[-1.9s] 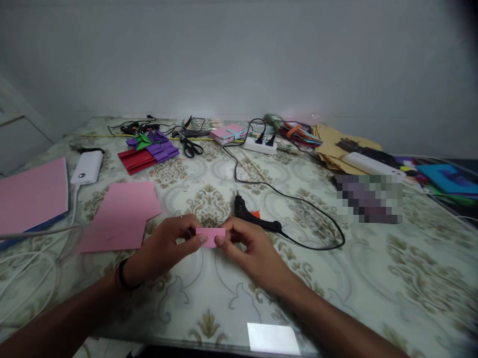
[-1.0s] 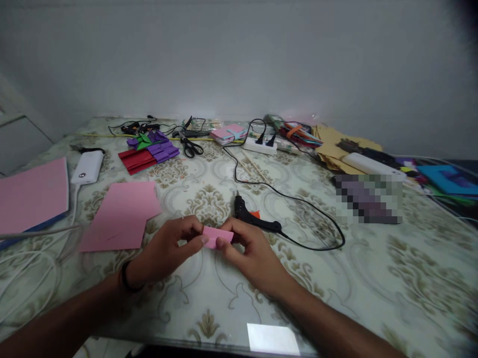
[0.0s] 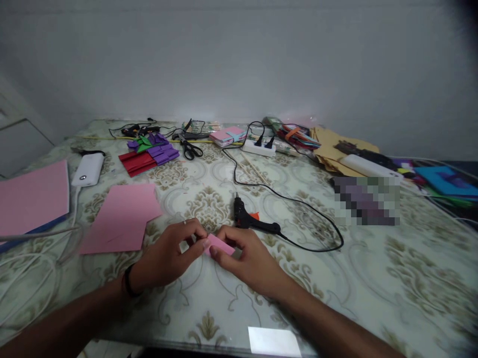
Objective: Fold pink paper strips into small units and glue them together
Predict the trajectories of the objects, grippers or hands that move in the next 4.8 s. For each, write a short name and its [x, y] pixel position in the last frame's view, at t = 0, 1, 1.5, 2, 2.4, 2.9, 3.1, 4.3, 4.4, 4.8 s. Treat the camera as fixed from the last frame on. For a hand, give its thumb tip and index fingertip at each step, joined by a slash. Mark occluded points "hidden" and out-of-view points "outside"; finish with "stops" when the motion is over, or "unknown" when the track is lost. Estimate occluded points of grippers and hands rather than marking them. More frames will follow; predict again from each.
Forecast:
small folded pink paper piece: [219, 245] [216, 240] [212, 241] [211, 242] [210, 241] [206, 238] [203, 236] [175, 177] stops
right hand: [213, 249]/[221, 257] [208, 242]/[223, 257] [214, 240]/[225, 252] [212, 243]/[222, 255] [213, 239]/[225, 254] [212, 239]/[225, 255] [212, 239]/[219, 255] [222, 227]/[219, 239] [227, 223]/[224, 234] [261, 222]/[262, 217]

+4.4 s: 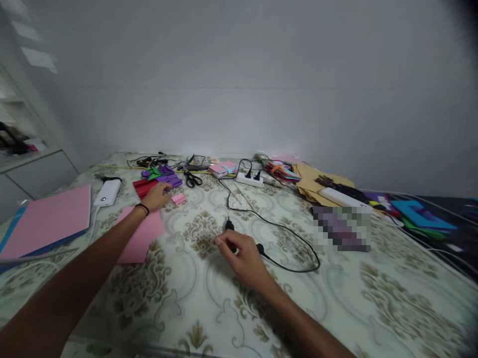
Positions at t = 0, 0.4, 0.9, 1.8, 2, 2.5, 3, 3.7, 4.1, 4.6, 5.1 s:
small folded pink paper piece: [178, 198] [178, 198] [178, 198] [191, 203] [195, 204] [210, 230] [214, 235] [211, 241] [212, 239] [209, 238] [181, 193]
black hot glue gun: [233, 230] [239, 241] [241, 238] [253, 226] stops
left hand: [175, 191]/[173, 187] [151, 224]/[151, 205] [149, 229]/[151, 209] unknown
right hand: [217, 238]/[215, 249] [248, 242]/[250, 238] [249, 246]/[243, 235] [261, 219]/[253, 217] [238, 220]/[232, 219] [217, 233]/[214, 231] [216, 234]/[216, 239] [212, 240]/[217, 247] [214, 238]/[220, 248] [214, 237]/[219, 248] [219, 234]/[220, 243]

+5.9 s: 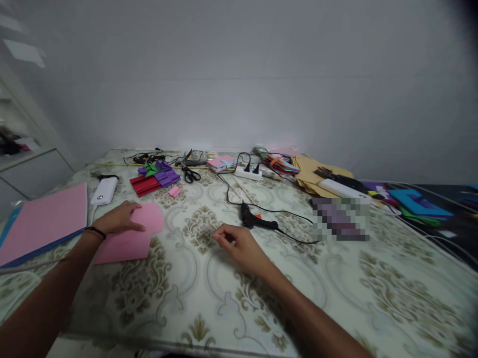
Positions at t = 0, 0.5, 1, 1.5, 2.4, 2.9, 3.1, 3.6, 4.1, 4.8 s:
rectangular pink paper sheet: [145, 218] [143, 217] [147, 221] [188, 217] [206, 230] [203, 222] [203, 224] [198, 219] [206, 218] [205, 225]
left hand: [144, 228]/[141, 209] [143, 227]/[135, 216] [148, 213]/[150, 200] [177, 211]/[184, 206] [198, 249]/[206, 228] [196, 243]/[203, 225] [181, 225]/[197, 223] [181, 214]/[181, 208] [188, 221]/[189, 207] [198, 254]/[203, 230]
right hand: [213, 235]/[214, 244] [213, 237]/[214, 245] [213, 234]/[213, 240] [208, 245]/[201, 217] [215, 248]/[207, 225] [214, 242]/[207, 232] [215, 238]/[212, 241] [219, 239]/[212, 214] [216, 243]/[210, 223] [217, 253]/[212, 233]

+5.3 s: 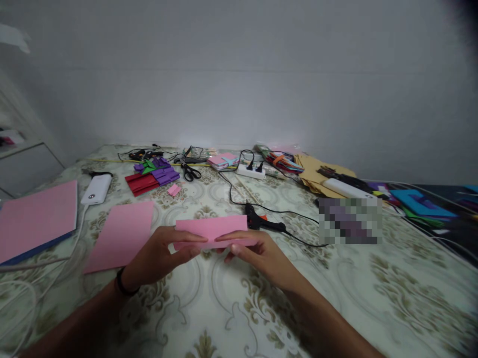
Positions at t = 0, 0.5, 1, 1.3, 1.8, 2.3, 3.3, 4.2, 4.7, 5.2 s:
rectangular pink paper sheet: [212, 232] [213, 235] [212, 237] [212, 241] [211, 244] [213, 245] [213, 239] [214, 280] stops
left hand: [200, 247]/[206, 243] [197, 239]/[176, 260] [198, 238]/[198, 256] [198, 239]/[198, 253] [201, 243]/[208, 232] [201, 243]/[209, 235] [198, 237]/[205, 233] [208, 250]/[203, 263] [208, 249]/[206, 262] [208, 250]/[207, 265]
right hand: [227, 245]/[216, 248] [226, 238]/[221, 256] [228, 232]/[225, 247] [226, 234]/[225, 244] [224, 237]/[223, 244] [225, 235]/[225, 241] [224, 232]/[222, 236] [210, 254]/[211, 256] [216, 245]/[220, 257] [215, 246]/[222, 258]

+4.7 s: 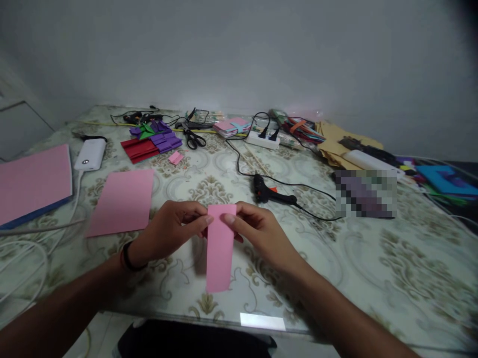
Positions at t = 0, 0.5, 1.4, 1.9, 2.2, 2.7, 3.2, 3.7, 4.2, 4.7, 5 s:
rectangular pink paper sheet: [220, 247] [221, 248] [219, 251] [216, 250] [219, 242] [216, 237] [215, 233] [218, 225] [218, 226] [216, 223] [219, 220]
right hand: [221, 215]/[224, 226] [221, 215]/[226, 227] [227, 210]/[230, 221] [226, 209]/[231, 224] [231, 205]/[238, 223] [225, 208]/[235, 226] [225, 208]/[233, 226] [227, 205]/[233, 222] [225, 208]/[236, 226] stops

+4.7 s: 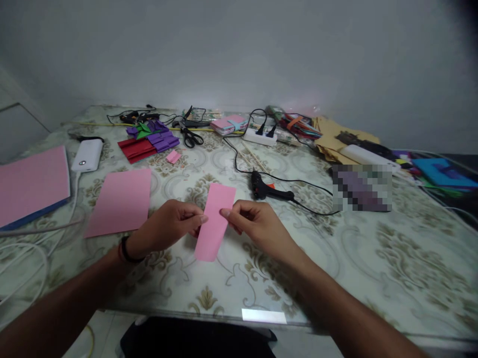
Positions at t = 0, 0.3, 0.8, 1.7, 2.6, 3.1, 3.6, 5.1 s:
rectangular pink paper sheet: [214, 221] [217, 218] [217, 214] [217, 209] [216, 205] [216, 203] [216, 201] [210, 202]
left hand: [208, 218]/[208, 231] [208, 222]/[205, 234] [209, 221]/[205, 233] [208, 224]/[198, 237] [210, 226]/[202, 235] [209, 222]/[204, 232] [213, 227]/[200, 231] [207, 212]/[199, 222]
right hand: [219, 209]/[236, 229] [221, 207]/[235, 225] [219, 209]/[235, 227] [217, 212]/[234, 231] [217, 214]/[233, 232] [217, 214]/[232, 232] [215, 217]/[234, 235] [213, 221]/[228, 239]

